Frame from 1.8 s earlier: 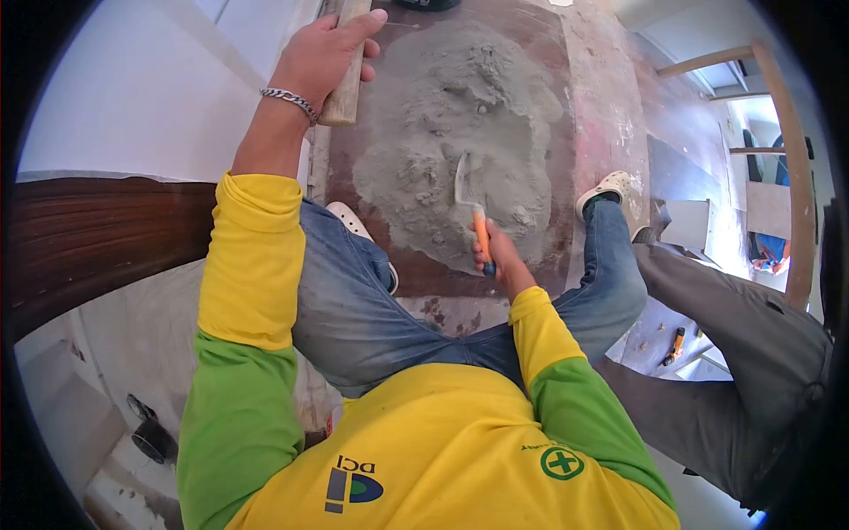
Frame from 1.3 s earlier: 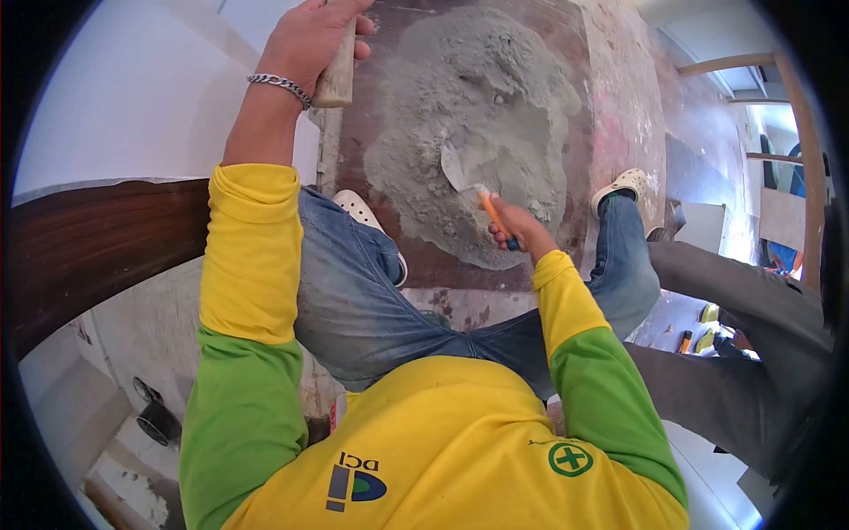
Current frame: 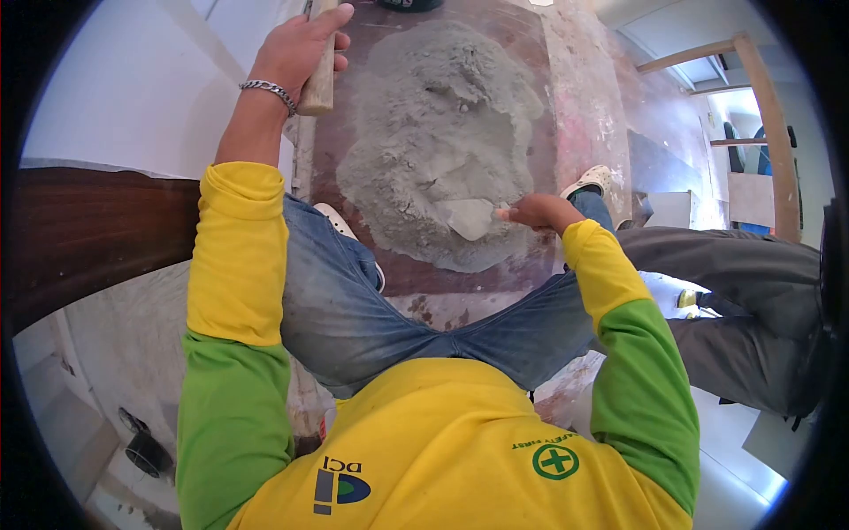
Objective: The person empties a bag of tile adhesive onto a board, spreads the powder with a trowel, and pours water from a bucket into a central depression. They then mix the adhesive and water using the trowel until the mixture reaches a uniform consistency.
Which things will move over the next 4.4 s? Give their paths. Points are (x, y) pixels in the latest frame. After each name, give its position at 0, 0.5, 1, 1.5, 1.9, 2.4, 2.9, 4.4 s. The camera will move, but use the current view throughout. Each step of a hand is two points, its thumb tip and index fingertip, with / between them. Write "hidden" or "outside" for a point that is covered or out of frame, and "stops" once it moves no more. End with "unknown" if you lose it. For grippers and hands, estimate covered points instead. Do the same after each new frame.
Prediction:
orange-handled trowel: (488, 216) (526, 175) (526, 117) (533, 151) (518, 118) (510, 87) (507, 67) (477, 120)
wooden-handled scraper: (321, 46) (329, 29) (331, 13) outside (417, 39) (417, 25) (411, 27) outside
left hand: (345, 8)/(340, 32) (361, 2)/(342, 31) outside/(342, 25) outside/(339, 23) (440, 26)/(423, 54) (434, 39)/(421, 61) (425, 44)/(418, 62) outside/(349, 9)
right hand: (500, 210)/(528, 221) (533, 174)/(552, 168) (538, 116)/(551, 113) (541, 166)/(551, 174) (530, 138)/(538, 142) (521, 99)/(529, 101) (514, 79)/(520, 82) (494, 134)/(476, 143)

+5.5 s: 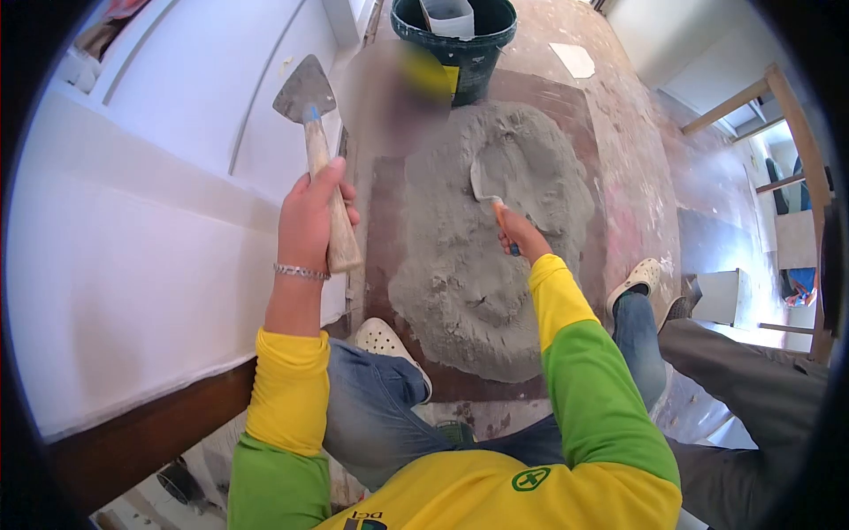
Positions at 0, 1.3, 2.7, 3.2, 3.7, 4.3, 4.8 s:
orange-handled trowel: (490, 200) (494, 331) (491, 331) (518, 353) (559, 337) (580, 259) (585, 200)
wooden-handled scraper: (320, 159) (325, 175) (358, 256) (358, 267) (360, 262) (361, 216) (368, 181)
left hand: (338, 157)/(343, 172) (349, 170)/(352, 187) (368, 205)/(373, 223) (367, 213)/(374, 235) (373, 212)/(380, 233) (390, 196)/(380, 218) (391, 172)/(381, 204)
right hand: (503, 200)/(496, 219) (505, 328)/(524, 348) (504, 330)/(514, 337) (525, 351)/(551, 351) (567, 335)/(589, 324) (587, 254)/(607, 245) (591, 195)/(605, 190)

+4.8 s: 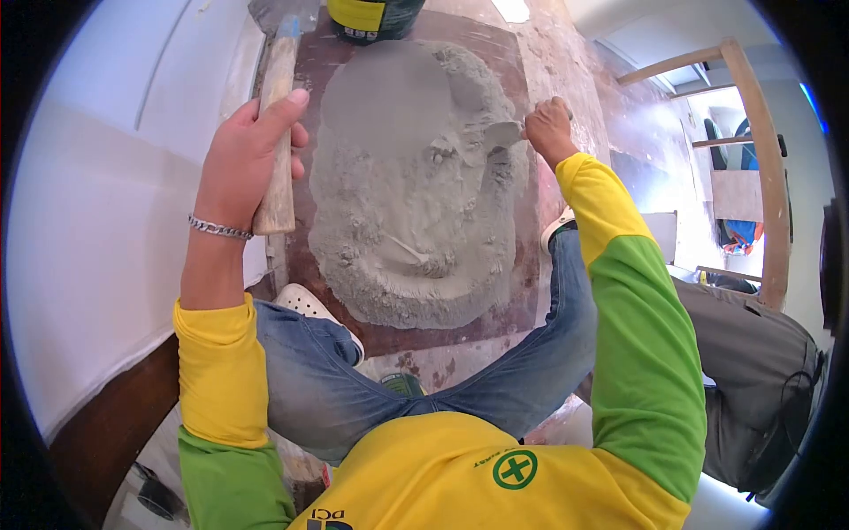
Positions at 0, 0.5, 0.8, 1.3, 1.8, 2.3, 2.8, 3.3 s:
orange-handled trowel: (517, 132) (522, 140) (490, 162) (467, 115) (481, 124) (496, 159) (506, 155) (492, 145)
wooden-handled scraper: (279, 99) (285, 85) (293, 79) (292, 67) (287, 56) outside outside outside
dark green bucket with yellow label: (374, 17) (374, 17) (374, 17) (374, 17) (374, 17) outside outside outside
left hand: (305, 84)/(293, 126) (311, 80)/(300, 117) (316, 86)/(305, 118) (312, 80)/(302, 112) (315, 67)/(302, 90) outside outside outside
right hand: (525, 128)/(540, 123) (532, 143)/(544, 161) (499, 172)/(486, 183) (469, 115)/(454, 123) (492, 131)/(478, 148) (514, 176)/(501, 198) (528, 172)/(514, 193) (515, 160)/(502, 181)

